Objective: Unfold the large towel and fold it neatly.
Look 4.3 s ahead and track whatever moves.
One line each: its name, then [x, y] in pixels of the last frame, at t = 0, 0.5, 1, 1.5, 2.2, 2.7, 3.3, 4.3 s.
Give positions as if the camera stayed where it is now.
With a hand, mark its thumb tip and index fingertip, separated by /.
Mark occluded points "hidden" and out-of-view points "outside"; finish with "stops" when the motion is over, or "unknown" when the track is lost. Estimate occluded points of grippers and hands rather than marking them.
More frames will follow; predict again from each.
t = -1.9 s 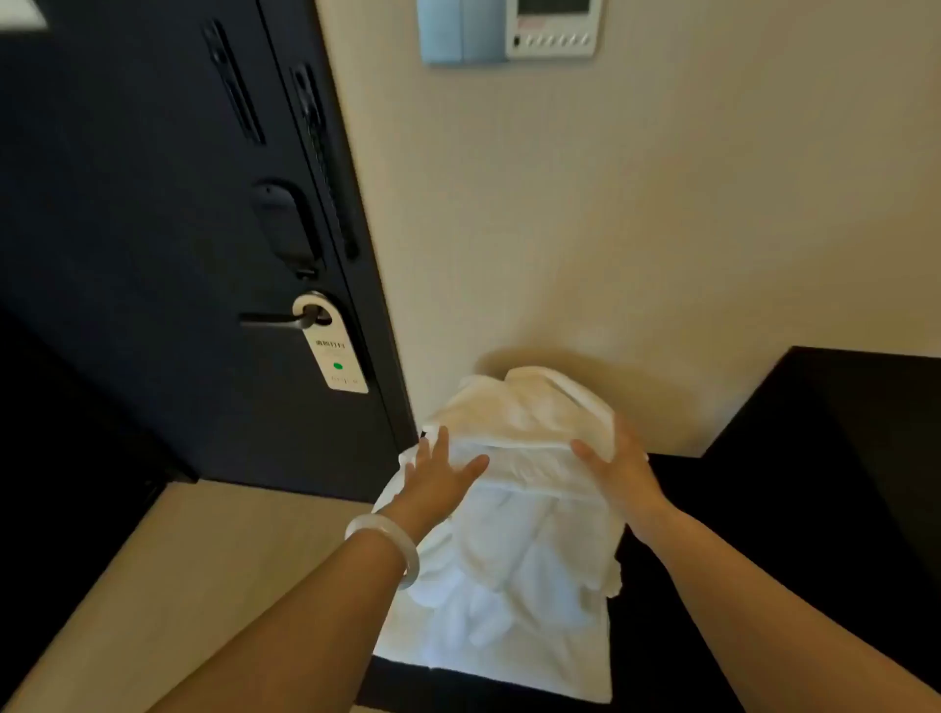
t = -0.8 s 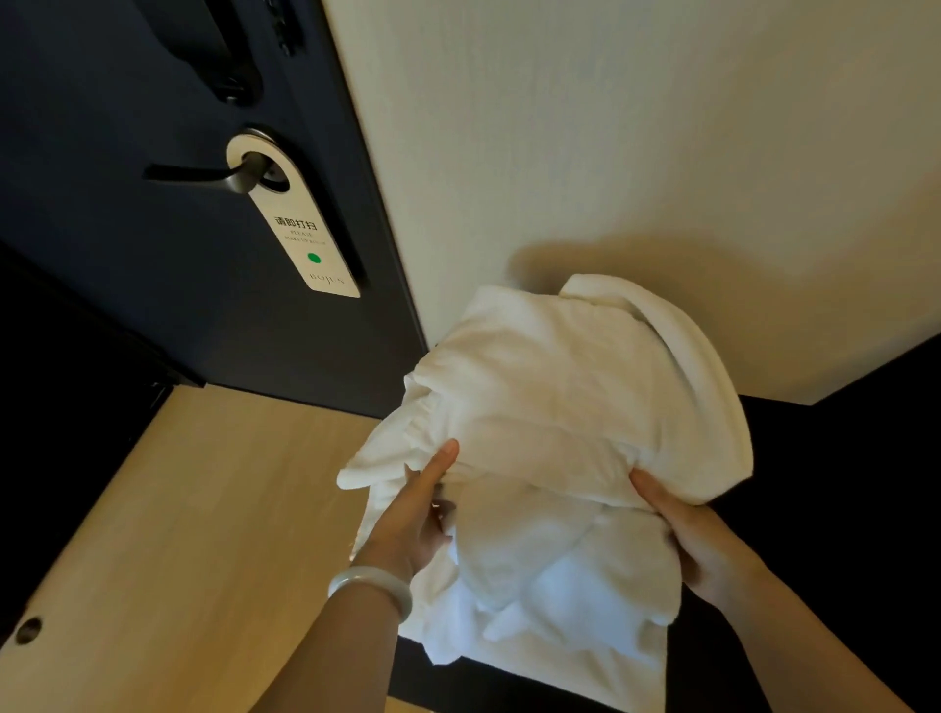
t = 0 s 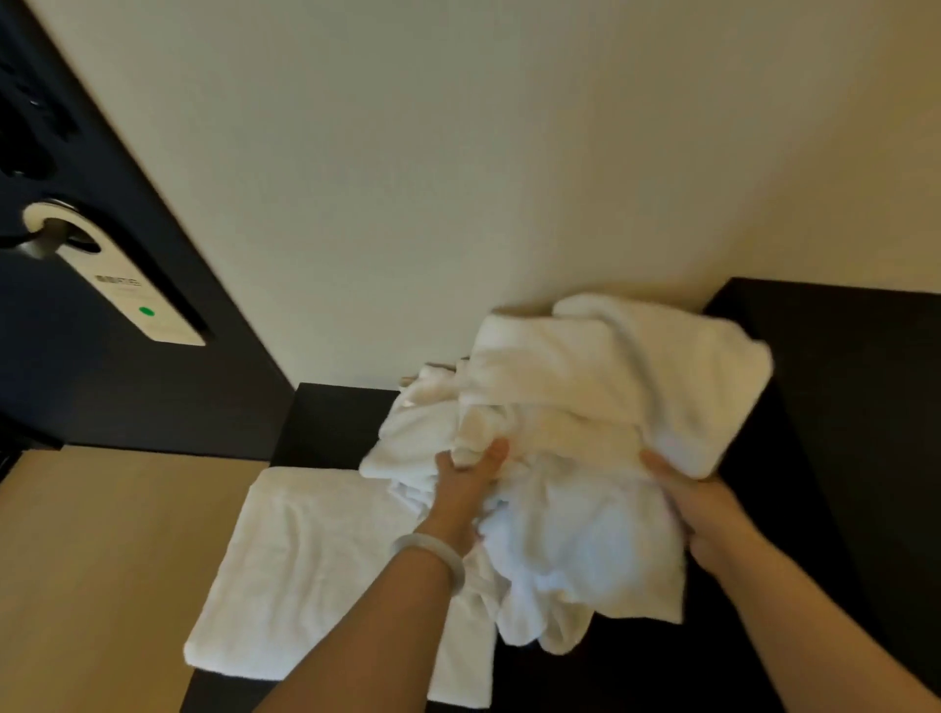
large white towel: [588, 419] [592, 431] [584, 437] [591, 453] [762, 375] outside outside outside
crumpled pile of white linens: [493, 515] [508, 514] [500, 521] [454, 429] stops
left hand: [509, 431]/[474, 451] [511, 443]/[452, 436] [563, 444]/[522, 379] [487, 430]/[504, 399] [772, 357]/[711, 313] outside outside/[925, 429] outside
right hand: [642, 448]/[650, 439] [661, 436]/[711, 402] [590, 435]/[612, 392] [615, 418]/[616, 433] outside outside outside outside

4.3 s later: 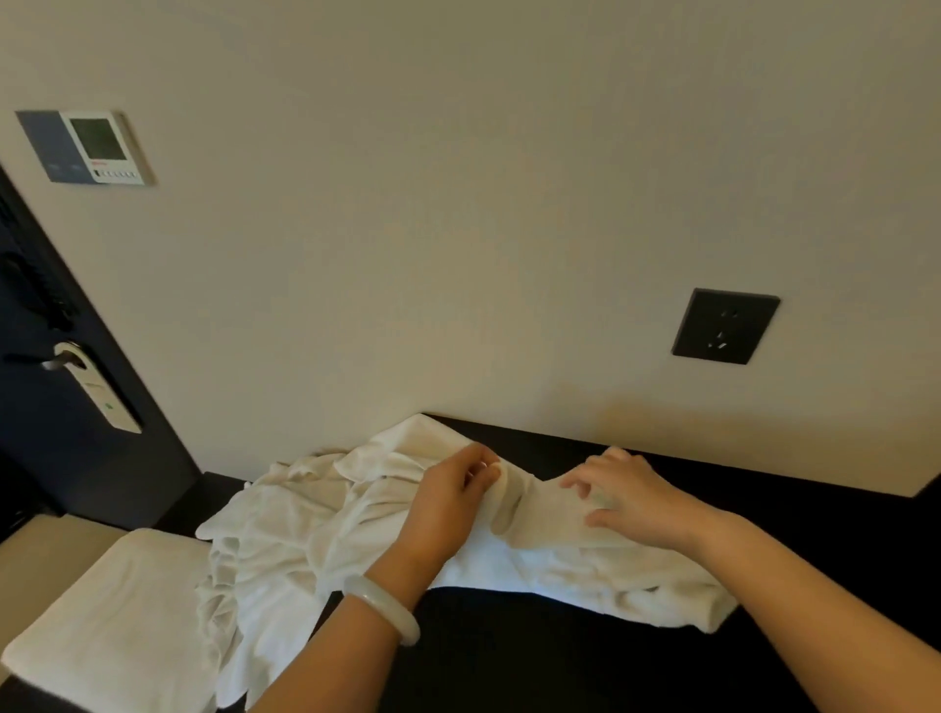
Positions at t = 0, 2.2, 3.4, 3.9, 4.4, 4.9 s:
large white towel: [507, 529] [738, 503] [658, 530] [605, 544] [598, 527] [707, 569]
left hand: [494, 465]/[502, 472] [673, 382]/[671, 379] [633, 372]/[624, 421] [626, 503]/[616, 465] [749, 557]/[760, 567] outside
right hand: [578, 516]/[556, 494] outside [781, 425]/[775, 407] [792, 531]/[803, 503] [781, 557]/[769, 539] outside

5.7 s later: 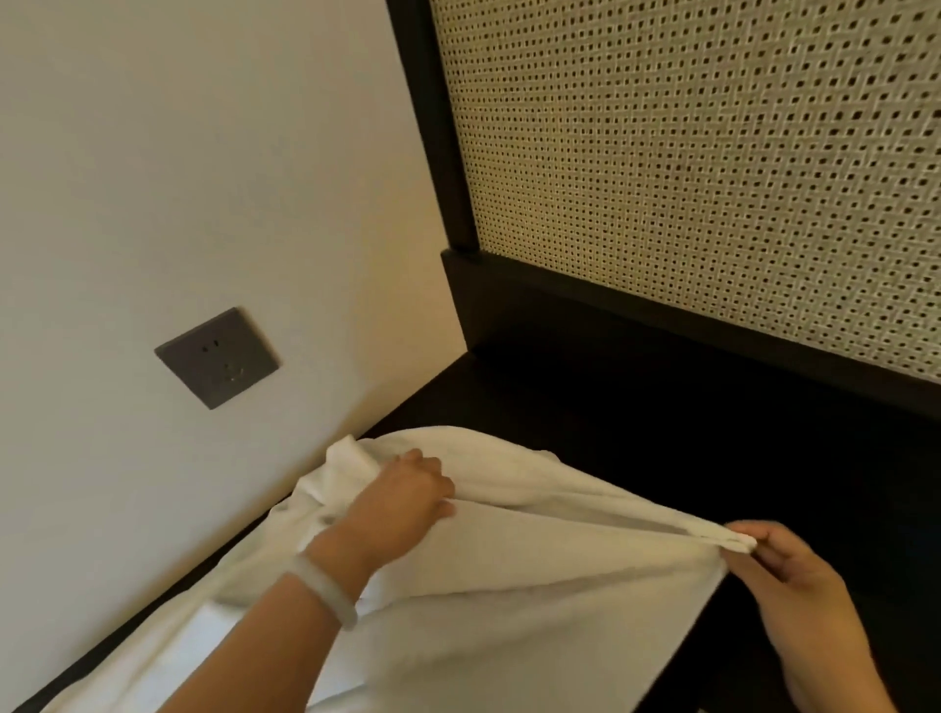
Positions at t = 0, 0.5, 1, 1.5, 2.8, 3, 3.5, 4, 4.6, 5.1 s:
large white towel: [426, 588] [446, 587] [434, 521] outside [234, 700] [223, 702] [209, 659] [263, 600] outside hidden
left hand: [457, 492]/[455, 495] [468, 500]/[464, 500] [340, 409]/[320, 432] unknown
right hand: [723, 548]/[710, 532] [722, 552]/[710, 533] [664, 406]/[668, 397] outside [399, 503]/[391, 500] [396, 479]/[394, 475] [354, 329]/[342, 304] [324, 259]/[313, 240] outside unknown

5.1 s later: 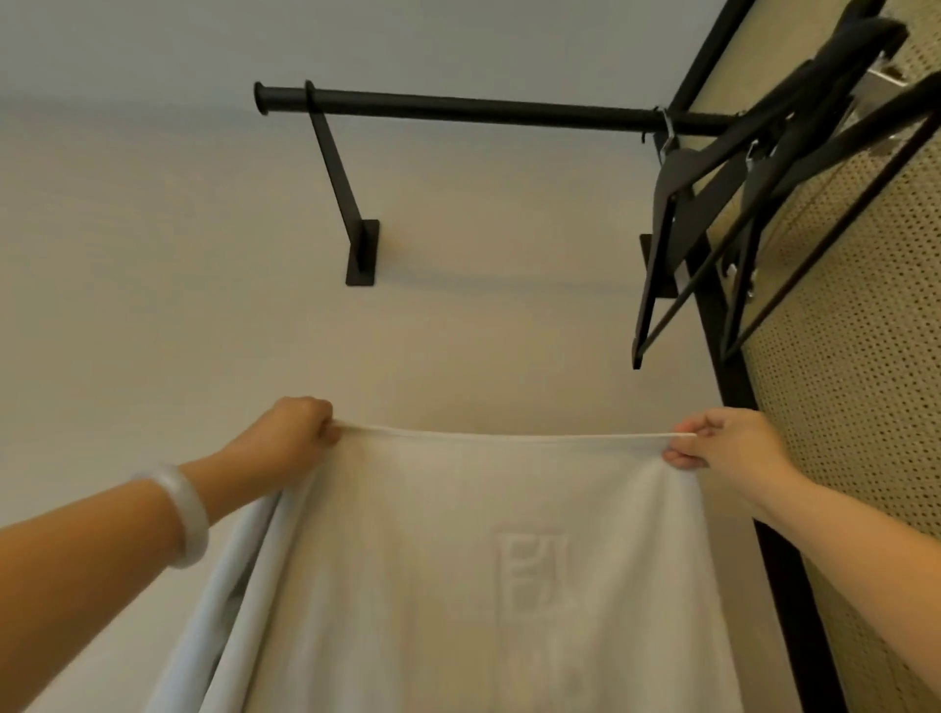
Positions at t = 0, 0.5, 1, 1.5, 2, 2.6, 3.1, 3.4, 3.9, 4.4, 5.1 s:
large white towel: [470, 581] [486, 587] outside outside outside hidden hidden hidden hidden hidden hidden
left hand: [331, 423]/[318, 443] [346, 451]/[328, 465] [341, 547]/[336, 560] outside unknown
right hand: [669, 445]/[676, 439] [668, 470]/[673, 462] [660, 560]/[669, 545] outside unknown

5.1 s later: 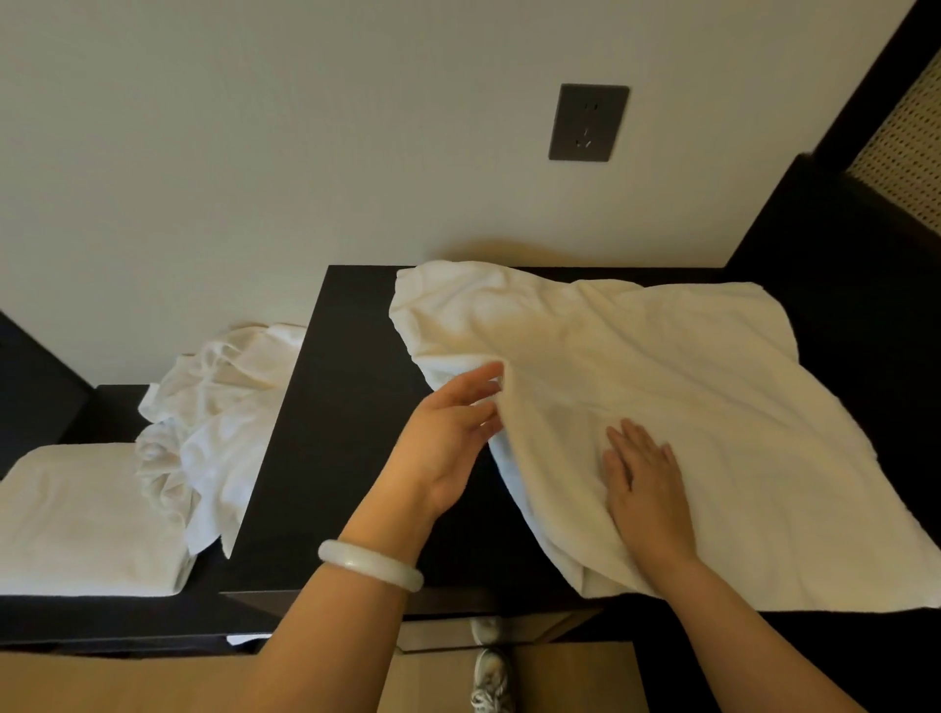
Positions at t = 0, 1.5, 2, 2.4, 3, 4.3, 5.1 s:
large white towel: [654, 434] [655, 425] [607, 427] [600, 425] [599, 444] [582, 444] [574, 447]
left hand: [500, 407]/[507, 372] [448, 360]/[454, 365] [399, 519]/[381, 472] [386, 479]/[410, 495] [420, 538]/[415, 451] [379, 455]/[355, 469] [400, 485]/[388, 431]
right hand: [612, 452]/[610, 428] [625, 441]/[614, 426] [596, 458]/[599, 430] [583, 459]/[600, 414] [584, 460]/[602, 416] [560, 474]/[576, 419] [586, 483]/[606, 432]

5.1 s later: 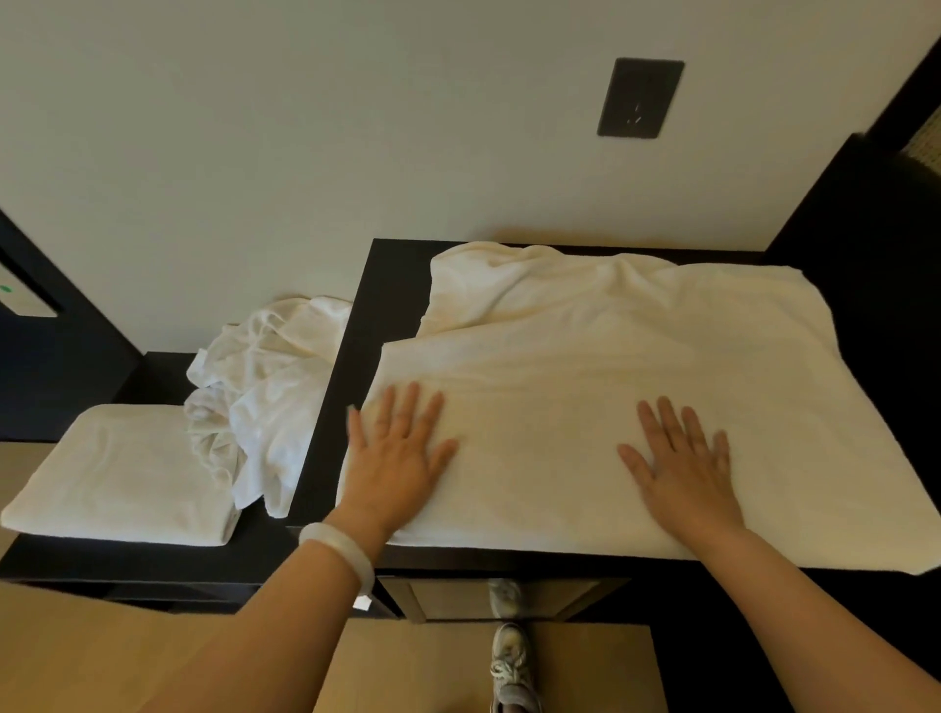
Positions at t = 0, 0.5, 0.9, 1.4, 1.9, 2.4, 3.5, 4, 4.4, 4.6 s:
large white towel: [617, 412] [603, 415] [597, 411] [591, 383] [577, 362] [589, 366] [585, 316] [548, 325] [550, 327] [553, 347]
left hand: [450, 440]/[437, 391] [428, 480]/[406, 459] [456, 406]/[445, 362] [469, 366]/[452, 322] [466, 255]/[434, 251] [446, 363]/[462, 338] [474, 254]/[456, 237] [413, 308]/[388, 278] [446, 311]/[428, 284] [437, 331]/[423, 297]
right hand: [628, 446]/[647, 401] [626, 445]/[635, 435] [599, 403]/[601, 365] [593, 354]/[606, 306] [568, 283]/[562, 286] [605, 324]/[594, 315] [590, 236]/[588, 226] [563, 329]/[551, 313] [544, 301]/[539, 296] [593, 317]/[586, 287]

